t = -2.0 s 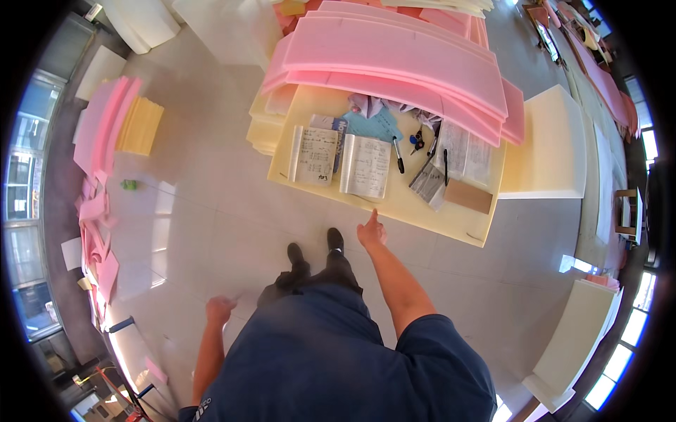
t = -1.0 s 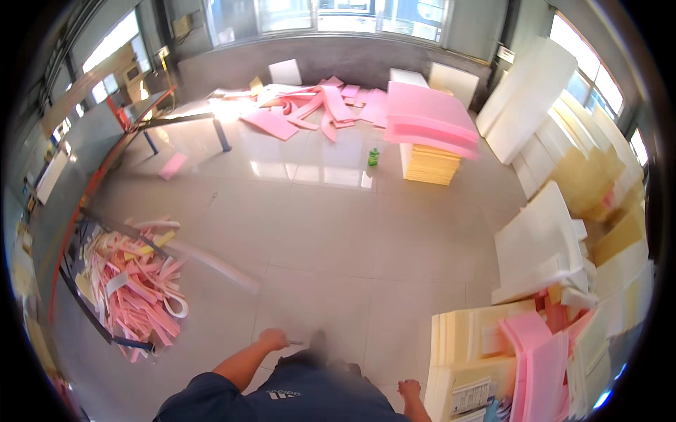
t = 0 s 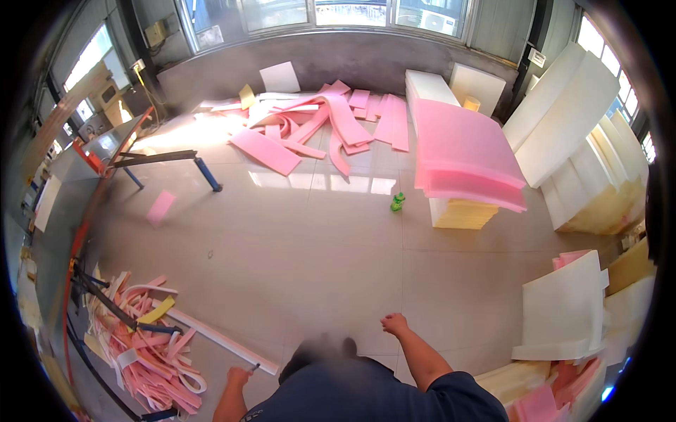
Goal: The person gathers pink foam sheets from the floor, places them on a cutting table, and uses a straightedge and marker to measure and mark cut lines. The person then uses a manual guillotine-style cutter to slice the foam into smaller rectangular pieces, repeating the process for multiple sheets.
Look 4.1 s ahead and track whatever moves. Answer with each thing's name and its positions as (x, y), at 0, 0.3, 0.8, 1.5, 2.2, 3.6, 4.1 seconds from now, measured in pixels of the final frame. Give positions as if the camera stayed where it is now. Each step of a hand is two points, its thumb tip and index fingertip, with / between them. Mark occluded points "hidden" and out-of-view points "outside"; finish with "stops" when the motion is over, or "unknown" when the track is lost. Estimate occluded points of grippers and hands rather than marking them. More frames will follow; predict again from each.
black marker pen: (255, 368) (249, 331) (296, 174) (309, 129) (318, 98) (280, 90) (279, 70)
pair of long pink foam sheets: (300, 102) (300, 102) (300, 102) (300, 102) (300, 102) (311, 89) (297, 70)
stack of long pink foam sheets: (344, 118) (344, 118) (344, 118) (344, 118) (344, 118) (325, 107) (393, 78)
left hand: (253, 375)/(243, 377) (249, 335)/(244, 342) (292, 178)/(287, 180) (280, 165)/(271, 169) (321, 97)/(318, 102) (284, 90)/(284, 91) (282, 68)/(281, 70)
right hand: (383, 321)/(385, 321) (387, 287)/(390, 286) (373, 221)/(376, 224) (375, 132)/(376, 135) (384, 103)/(386, 106) (333, 98)/(335, 100) (389, 70)/(397, 71)

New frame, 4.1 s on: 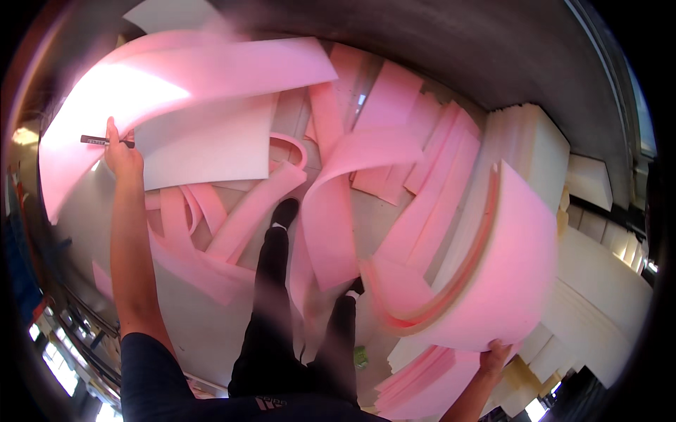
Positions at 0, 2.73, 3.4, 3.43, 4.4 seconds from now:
black marker pen: (103, 140) (290, 294) (276, 290) (277, 288) (312, 242)
short rectangular pink foam sheet: (388, 105) (388, 105) (388, 105) (388, 105) (413, 105)
pair of long pink foam sheets: (174, 79) (232, 102) stops
long pink foam sheet: (333, 190) (386, 187) (428, 222) stops
stack of long pink foam sheets: (502, 280) (475, 129) (475, 129) (475, 129) hidden
left hand: (109, 125)/(113, 116) (286, 295)/(289, 286) (284, 289)/(282, 282) (285, 288)/(282, 281) (321, 249)/(321, 251)
right hand: (490, 343)/(509, 321) (404, 261)/(416, 238) (445, 263)/(460, 257) (441, 261)/(455, 254) (441, 147)/(443, 142)

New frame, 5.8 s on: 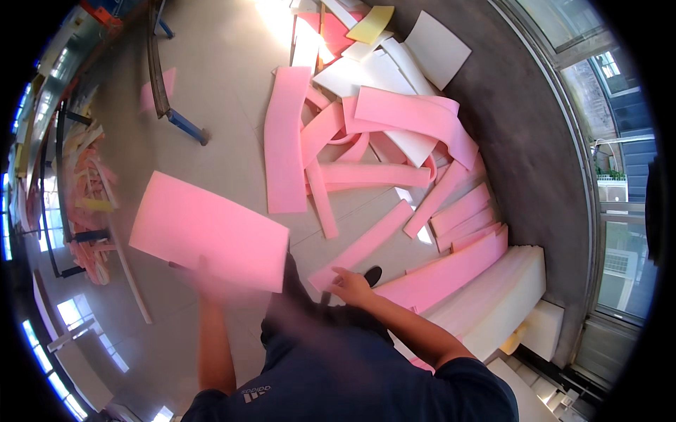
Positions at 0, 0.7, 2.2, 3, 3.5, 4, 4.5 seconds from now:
black marker pen: (180, 267) (173, 246) (244, 119) (214, 143) (229, 104) (212, 102) (175, 178)
short rectangular pink foam sheet: (209, 234) (205, 216) (260, 134) (239, 157) (252, 118) (237, 111) (203, 180)
pair of long pink foam sheets: (417, 114) (417, 114) (515, 238) (470, 225) stops
left hand: (203, 255)/(204, 257) (190, 239)/(190, 240) (259, 125)/(256, 127) (229, 145)/(229, 151) (248, 109)/(242, 115) (233, 109)/(227, 109) (193, 180)/(187, 178)
right hand: (330, 287)/(334, 268) (384, 157)/(382, 163) (500, 265)/(502, 275) (464, 242)/(469, 247) (383, 269)/(383, 273) (383, 252)/(384, 254) (382, 269)/(384, 270)

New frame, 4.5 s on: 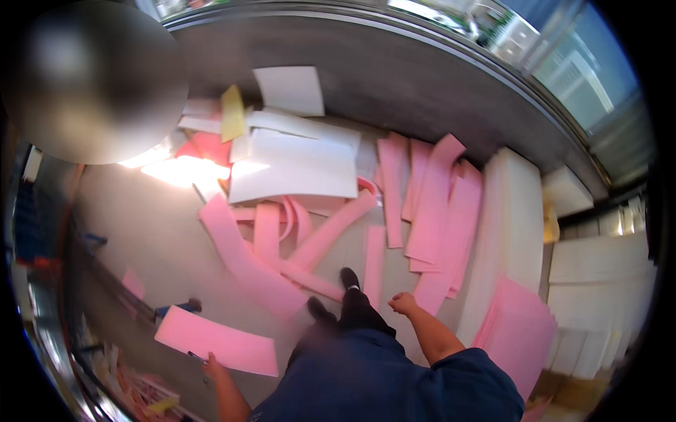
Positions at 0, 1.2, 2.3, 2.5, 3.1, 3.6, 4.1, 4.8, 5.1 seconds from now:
black marker pen: (199, 358) hidden (206, 361) (206, 357) (191, 362) (218, 321) (239, 338) (240, 349) (230, 357)
short rectangular pink foam sheet: (218, 343) (281, 387) (219, 337) (223, 326) (199, 309) (220, 269) (338, 267) (295, 280) (270, 306)
left hand: (211, 350)/(207, 351) (275, 408)/(273, 412) (218, 363)/(212, 361) (217, 359)/(211, 356) (204, 356)/(202, 353) (233, 319)/(225, 314) (249, 334)/(247, 333) (250, 353)/(255, 348) (246, 359)/(241, 357)
right hand: (391, 304)/(394, 302) (358, 259)/(358, 259) (382, 312)/(387, 308) (382, 310)/(385, 306) (308, 320)/(306, 281) (307, 305)/(298, 286) (355, 291)/(360, 272) (320, 350)/(313, 332) (292, 360)/(287, 344)

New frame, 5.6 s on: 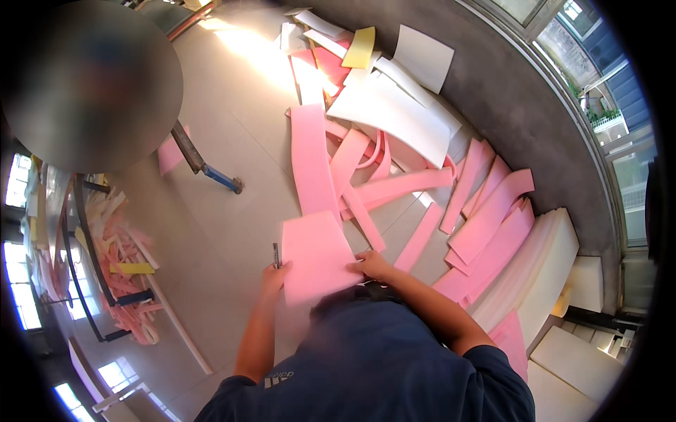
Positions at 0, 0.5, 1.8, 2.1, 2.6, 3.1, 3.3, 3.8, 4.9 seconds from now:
black marker pen: (276, 255) (355, 240) (298, 258) (333, 236) (335, 231) (351, 248) (342, 259) (333, 263) (405, 276)
short rectangular pink foam sheet: (317, 256) (352, 243) (421, 236) stops
left hand: (292, 263)/(290, 264) (372, 246)/(364, 236) (301, 262)/(300, 268) (336, 242)/(333, 245) (334, 237)/(331, 236) (344, 258)/(349, 254) (334, 268)/(340, 264) (325, 275)/(330, 271) (404, 282)/(401, 282)
right hand: (348, 266)/(349, 264) (425, 257)/(422, 250) (432, 285)/(434, 284) (441, 289)/(444, 286) (440, 311)/(439, 311) (451, 302)/(452, 301) (450, 301)/(451, 299) (454, 295)/(456, 293) (476, 280)/(476, 279)

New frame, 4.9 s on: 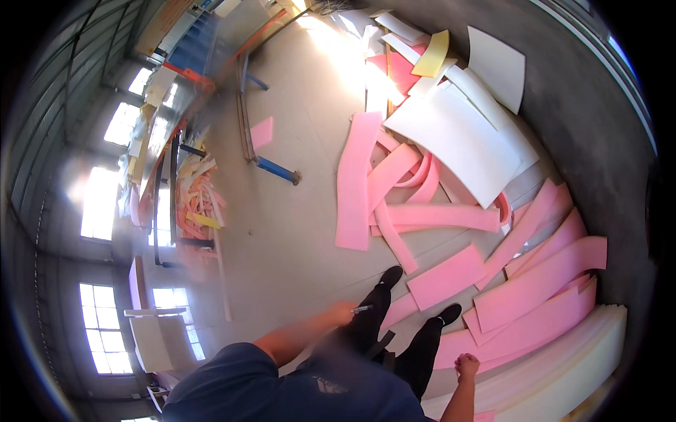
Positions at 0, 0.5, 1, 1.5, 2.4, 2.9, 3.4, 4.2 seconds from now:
black marker pen: (361, 309) (365, 305) (388, 296) (397, 293) (396, 263) (395, 242) (398, 237) hidden
pair of long pink foam sheets: (539, 283) (539, 283) (539, 283) (541, 281) (510, 223) (499, 242) (500, 244) (478, 234)
left hand: (355, 314)/(355, 313) (361, 310)/(361, 308) (392, 304)/(389, 303) (400, 301)/(397, 300) (407, 239)/(418, 239) (408, 257)/(403, 250) (412, 258)/(408, 250) (400, 251)/(395, 240)
right hand: (461, 355)/(463, 354) (459, 355)/(463, 354) (491, 328)/(502, 343) (505, 313)/(505, 325) (463, 264)/(459, 260) (446, 271)/(442, 271) (436, 269)/(431, 272) (483, 332)/(492, 341)

